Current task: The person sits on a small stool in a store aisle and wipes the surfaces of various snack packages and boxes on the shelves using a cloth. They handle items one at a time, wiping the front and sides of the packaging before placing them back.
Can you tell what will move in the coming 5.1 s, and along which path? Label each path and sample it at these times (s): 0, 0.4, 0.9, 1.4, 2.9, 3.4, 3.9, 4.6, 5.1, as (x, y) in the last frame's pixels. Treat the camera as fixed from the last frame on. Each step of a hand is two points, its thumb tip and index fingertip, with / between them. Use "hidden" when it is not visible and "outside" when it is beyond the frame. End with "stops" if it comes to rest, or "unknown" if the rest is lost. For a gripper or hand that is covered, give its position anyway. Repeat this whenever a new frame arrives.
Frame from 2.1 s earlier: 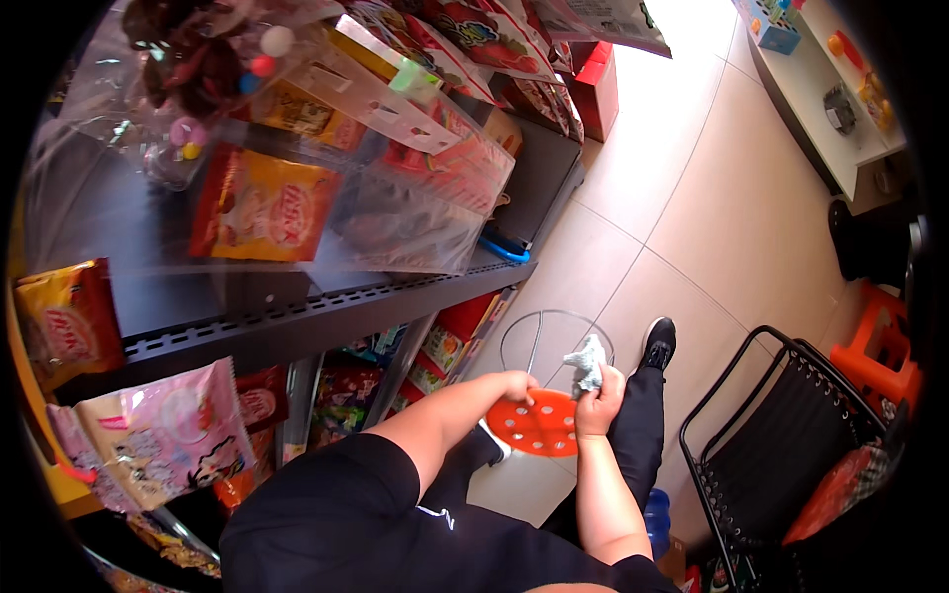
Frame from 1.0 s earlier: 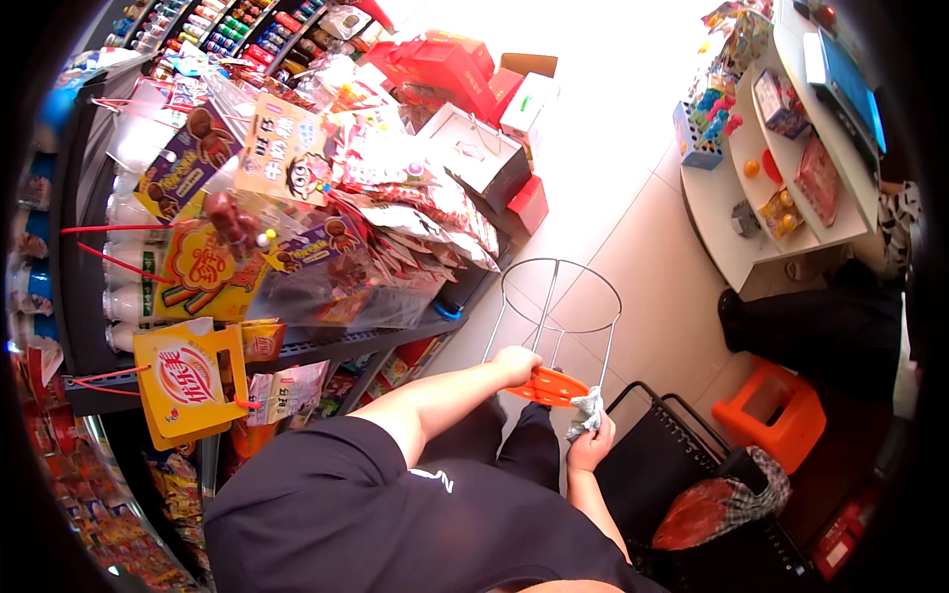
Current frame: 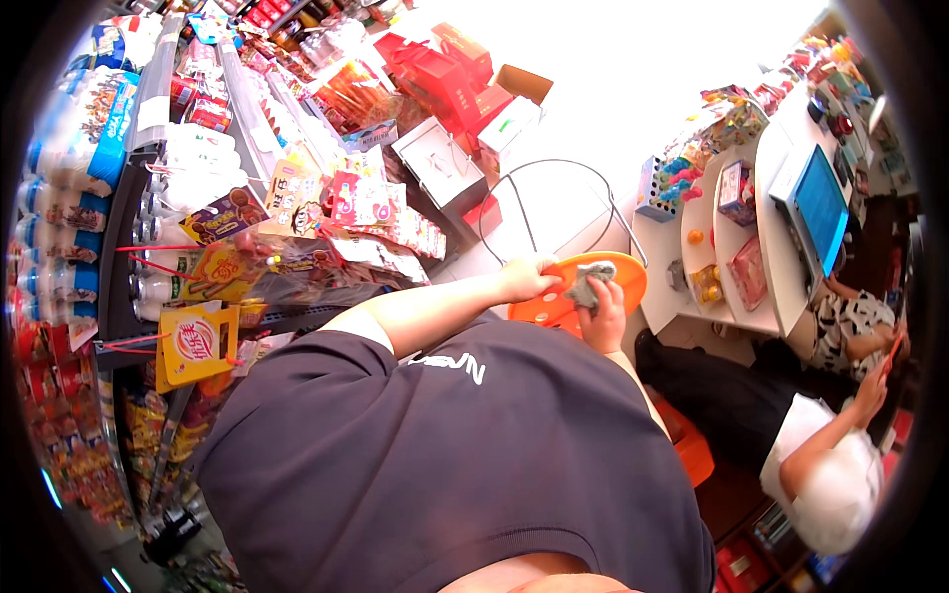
orange stool with metal legs: (575, 291) (615, 208) (608, 68) outside outside outside (528, 21) (535, 21) (527, 24)
gray-green cloth: (590, 285) (657, 227) (655, 174) (657, 81) outside outside (520, 11) (497, 24) (466, 37)
left hand: (558, 284)/(563, 281) (576, 220)/(580, 215) (582, 89)/(584, 91) (583, 25)/(583, 27) outside (522, 16)/(528, 25) (538, 40)/(548, 48) (547, 31)/(553, 41) (489, 47)/(492, 56)
right hand: (584, 305)/(592, 280) (655, 232)/(666, 216) (668, 174)/(662, 168) (662, 64)/(661, 73) outside outside (514, 15)/(519, 13) (500, 30)/(497, 30) (462, 35)/(455, 42)

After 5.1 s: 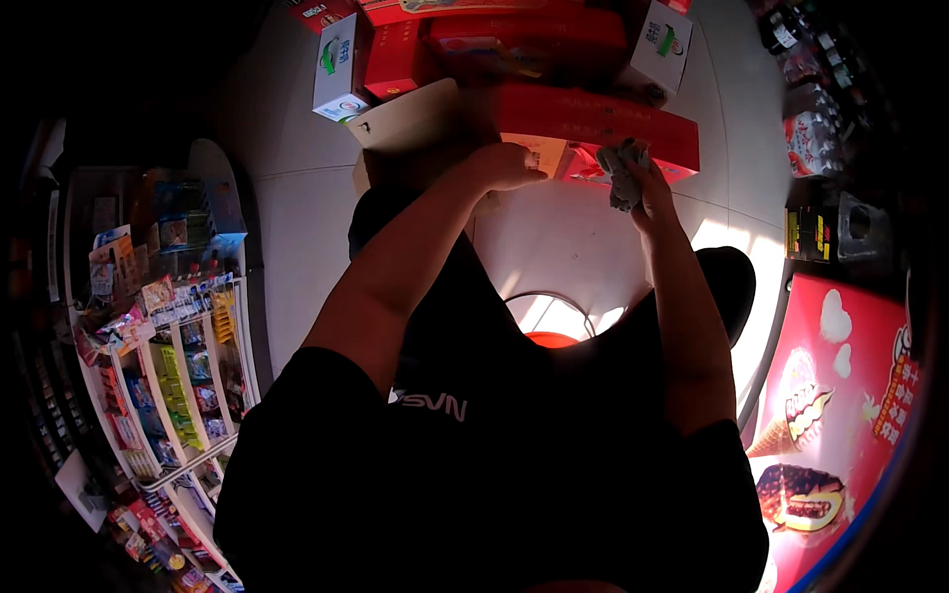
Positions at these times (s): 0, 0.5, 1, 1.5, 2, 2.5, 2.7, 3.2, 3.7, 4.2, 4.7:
gray-green cloth: (623, 173) (548, 95) (654, 123) (593, 122) (686, 155) (609, 169) (603, 173) (622, 176) (613, 171) (559, 180) (512, 170)
left hand: (543, 176)/(528, 173) (494, 139)/(500, 122) (532, 150)/(519, 121) (520, 145)/(516, 98) (525, 140)/(544, 91) (521, 132)/(543, 80) (526, 130)/(545, 79) (520, 128)/(534, 76) (526, 127)/(540, 73) stops
right hand: (628, 160)/(629, 144) (555, 107)/(548, 78) (650, 144)/(648, 112) (604, 142)/(592, 115) (672, 170)/(681, 143) (620, 166)/(629, 156) (628, 170)/(638, 160) (629, 170)/(646, 169) (603, 161)/(622, 163) (579, 171)/(583, 167) (528, 163)/(527, 155)

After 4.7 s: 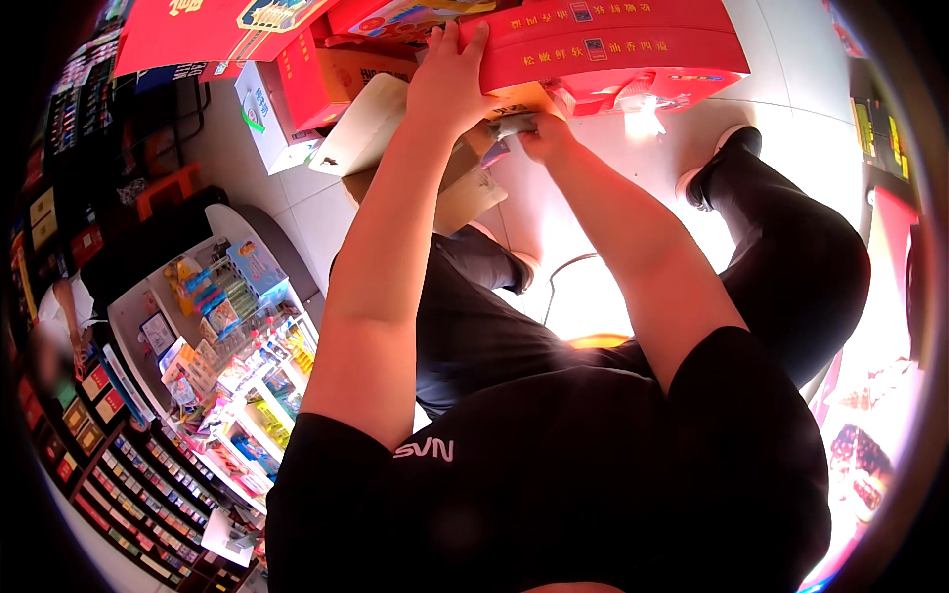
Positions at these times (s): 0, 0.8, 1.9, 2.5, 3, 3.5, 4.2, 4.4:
gray-green cloth: (513, 127) (545, 123) (521, 86) (475, 123) (481, 134) (485, 133) (708, 110) (748, 106)
open brown cardboard box: (415, 163) (415, 163) (407, 166) (371, 209) (359, 199) (341, 205) (334, 211) (334, 211)
left hand: (501, 94)/(480, 24) (521, 76)/(497, 44) (473, 190)/(473, 189) (430, 233)/(430, 228) (419, 230)/(414, 224) (424, 192)/(422, 186) (544, 85)/(515, 42) (554, 106)/(543, 26)
right hand: (528, 113)/(525, 101) (570, 109)/(578, 91) (542, 58)/(514, 45) (493, 92)/(457, 76) (498, 108)/(468, 91) (504, 103)/(462, 83) (730, 64)/(705, 57) (766, 63)/(751, 66)

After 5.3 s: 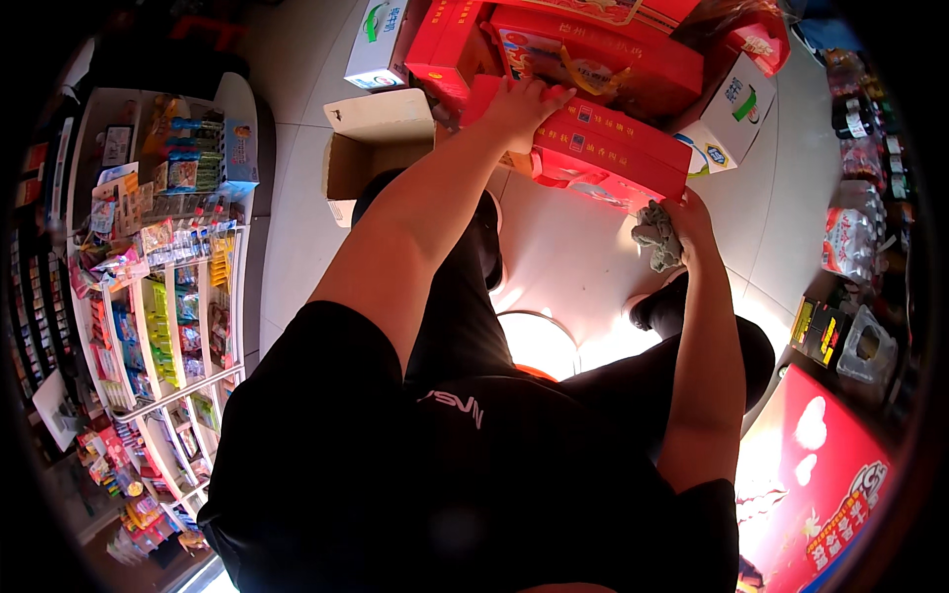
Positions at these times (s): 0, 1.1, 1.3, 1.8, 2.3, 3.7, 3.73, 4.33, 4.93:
gray-green cloth: (655, 236) (647, 160) (653, 153) (656, 163) (657, 170) (753, 150) (751, 147) (677, 177) (716, 144)
long flat red gift box with orange label: (578, 144) (576, 114) (579, 109) (584, 103) (586, 102) (582, 90) stops
left hand: (531, 148)/(573, 91) (538, 127)/(555, 64) (545, 126)/(561, 62) (543, 118)/(567, 57) (530, 92)/(540, 53) (690, 150)/(705, 114) (692, 151)/(703, 114) (700, 158)/(710, 116) (704, 157)/(719, 115)
right hand: (662, 202)/(660, 188) (662, 125)/(659, 117) (669, 119)/(662, 113) (672, 126)/(663, 123) (669, 139)/(665, 127) (762, 155)/(762, 136) (760, 151)/(762, 133) (692, 177)/(689, 166) (721, 149)/(721, 139)

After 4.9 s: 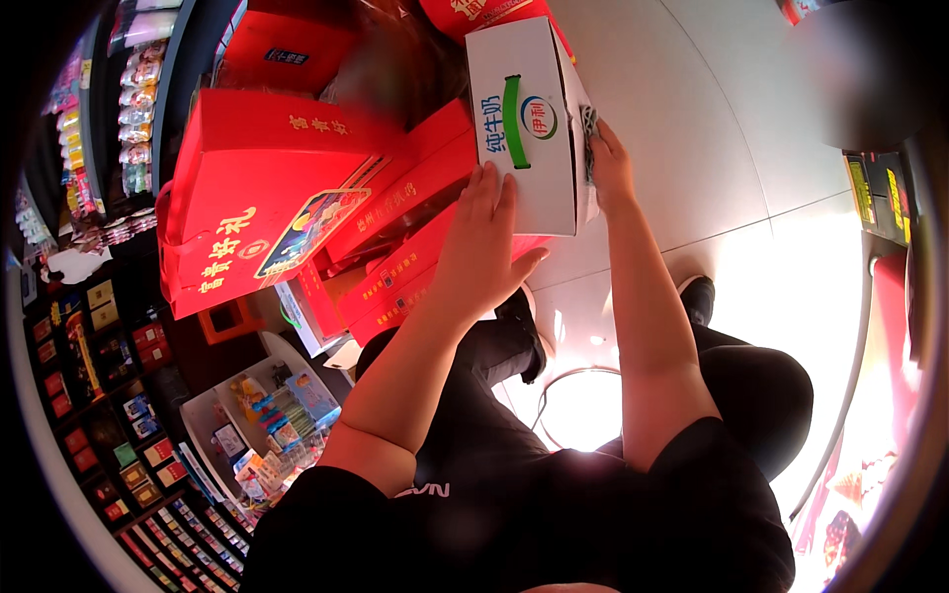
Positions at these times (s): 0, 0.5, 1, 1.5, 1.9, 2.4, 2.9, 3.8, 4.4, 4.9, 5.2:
gray-green cloth: (589, 136) (563, 55) (603, 183) (545, 62) (554, 188) (485, 24) (506, 218) (566, 96) (561, 77) (571, 77) (495, 145)
white milk carton with green handle: (525, 127) (528, 120) (534, 121) (521, 133) (484, 141) (491, 157) (500, 126) (550, 108) (548, 88) (546, 97) (521, 119)
left hand: (540, 247)/(509, 178) (545, 239)/(532, 157) (540, 245)/(526, 171) (563, 308)/(548, 243) (535, 306)/(508, 276) (522, 341)/(512, 284) (518, 300)/(501, 253) (618, 223)/(559, 164) (616, 187)/(551, 137) (602, 214)/(547, 146) (540, 290)/(505, 222)
right hand: (595, 141)/(592, 120) (574, 72)/(569, 47) (602, 166)/(596, 154) (560, 47)/(537, 20) (585, 217)/(553, 195) (490, 20)/(477, 11) (503, 181)/(490, 176) (555, 62)/(544, 70) (554, 46)/(542, 53) (553, 39)/(549, 41) (468, 123)/(465, 89)

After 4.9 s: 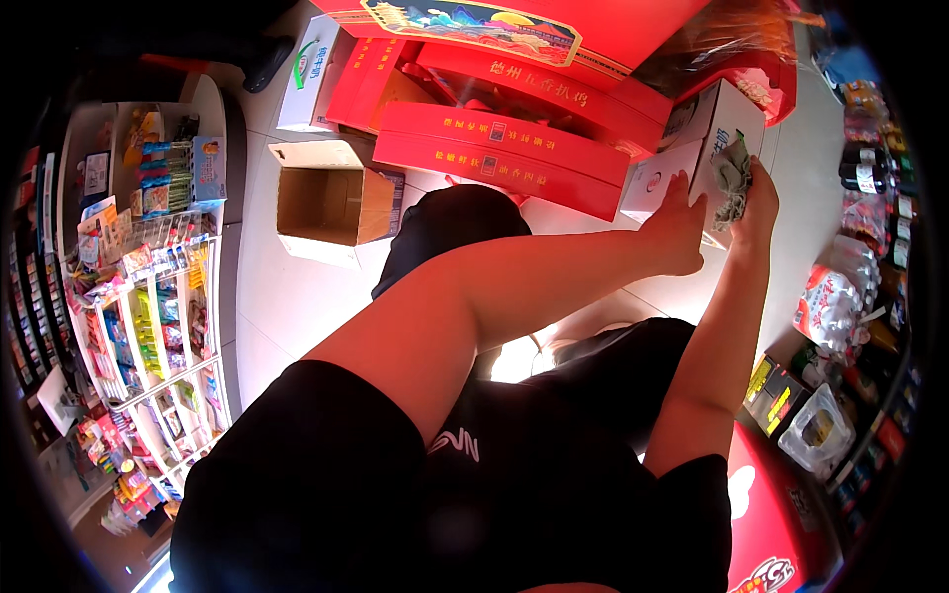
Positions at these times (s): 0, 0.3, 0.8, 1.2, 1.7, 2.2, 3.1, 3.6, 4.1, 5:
gray-green cloth: (731, 178) (699, 171) (596, 158) (621, 112) (436, 36) outside (413, 9) outside outside (748, 34)
left hand: (693, 258)/(696, 193) (621, 261)/(638, 200) (478, 178)/(461, 121) (419, 97)/(396, 66) (390, 65)/(397, 58) (357, 64)/(371, 58) (385, 58)/(392, 47) (389, 59)/(399, 44) (434, 53)/(440, 37) (508, 68)/(513, 53)
right hand: (753, 162)/(743, 152) (713, 152)/(723, 134) (608, 131)/(605, 99) (630, 108)/(641, 76) (474, 55)/(436, 27) outside (410, 39)/(399, 29) (484, 19)/(459, 7) (564, 17)/outside (748, 40)/(761, 5)

